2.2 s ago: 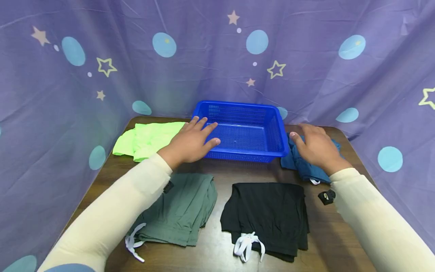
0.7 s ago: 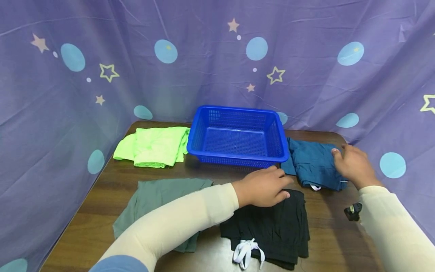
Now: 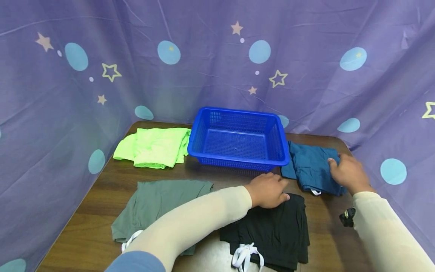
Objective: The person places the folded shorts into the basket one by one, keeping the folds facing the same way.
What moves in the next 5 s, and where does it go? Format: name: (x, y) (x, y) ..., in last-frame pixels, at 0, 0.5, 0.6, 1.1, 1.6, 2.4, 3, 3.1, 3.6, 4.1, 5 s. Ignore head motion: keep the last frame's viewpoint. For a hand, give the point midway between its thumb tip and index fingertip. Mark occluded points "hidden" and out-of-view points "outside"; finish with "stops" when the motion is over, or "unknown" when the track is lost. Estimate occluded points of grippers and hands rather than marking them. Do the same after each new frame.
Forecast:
teal folded shorts: (313, 167) (313, 167) (313, 167) (313, 167) (313, 166) (309, 169) (309, 171) (309, 171) (313, 168) (321, 162) (329, 153)
left hand: (284, 190) (286, 184) (286, 183) (290, 182) (294, 181) (295, 184) (293, 184) (293, 184) (296, 180) (302, 175) (308, 159)
right hand: (330, 156) (331, 158) (332, 159) (332, 164) (333, 167) (326, 170) (325, 171) (324, 170) (330, 166) (336, 159) (345, 147)

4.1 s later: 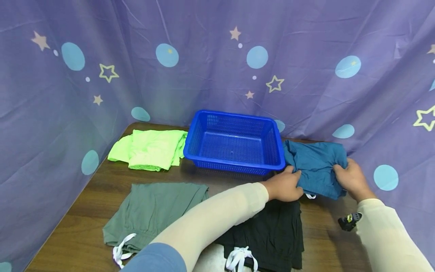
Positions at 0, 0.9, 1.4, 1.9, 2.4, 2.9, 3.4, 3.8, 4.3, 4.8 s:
teal folded shorts: (315, 167) (321, 156) (307, 147) (286, 142) (269, 138) (253, 136) (239, 138) (236, 139) (235, 142) (233, 143)
left hand: (298, 179) (304, 163) (287, 150) (266, 143) (249, 139) (232, 136) (220, 137) (219, 140) (221, 144) (222, 149)
right hand: (331, 164) (340, 152) (321, 143) (300, 136) (282, 133) (265, 130) (251, 132) (249, 136) (246, 140) (245, 144)

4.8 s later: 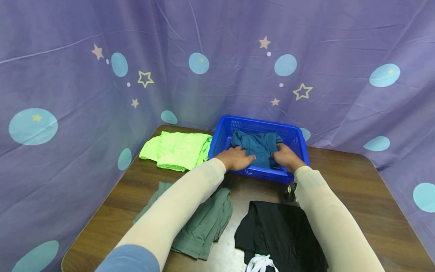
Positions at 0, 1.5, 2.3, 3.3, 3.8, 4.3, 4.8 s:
left hand: (246, 153) (246, 150) (205, 127) (164, 143) (162, 144) (161, 147) (163, 158)
right hand: (269, 150) (262, 147) (215, 137) (180, 159) (187, 160) stops

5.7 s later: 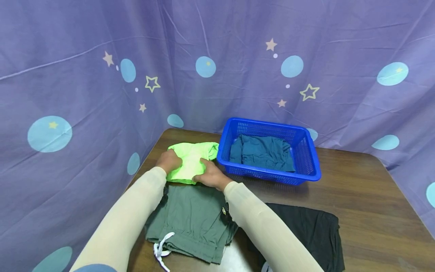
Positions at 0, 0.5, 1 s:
neon green folded shorts: (191, 161) (189, 158) (190, 149)
left hand: (171, 160) (166, 150) (163, 139)
right hand: (191, 168) (191, 161) (191, 150)

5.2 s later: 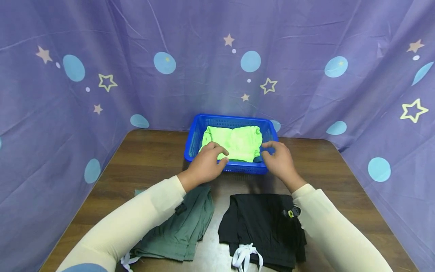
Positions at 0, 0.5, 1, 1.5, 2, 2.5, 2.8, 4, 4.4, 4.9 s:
black shorts with white drawstring: (263, 228) (263, 228) (263, 228) (263, 228) (259, 224) (259, 219) (258, 216) (254, 196) (252, 189) (249, 176)
left hand: (223, 158) (225, 181) (230, 202) (235, 209) (233, 218) (234, 212) (236, 208) (228, 183) (225, 177) (221, 166)
right hand: (259, 149) (266, 169) (280, 197) (286, 208) (282, 214) (280, 204) (278, 202) (279, 181) (277, 176) (278, 166)

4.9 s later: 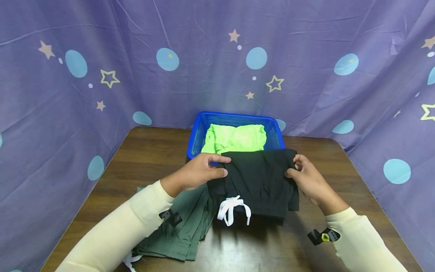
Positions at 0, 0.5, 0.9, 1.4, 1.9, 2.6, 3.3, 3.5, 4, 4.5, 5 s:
black shorts with white drawstring: (255, 184) (247, 170) (244, 158) (242, 148) (241, 144) stops
left hand: (224, 167) (219, 155) (216, 146) (215, 138) (215, 131) (214, 127) (213, 130) (213, 133) (209, 131) (191, 131) (169, 149)
right hand: (283, 168) (274, 158) (268, 149) (265, 140) (262, 135) (257, 129) (256, 134) (256, 135) (258, 131) (255, 132) (234, 157)

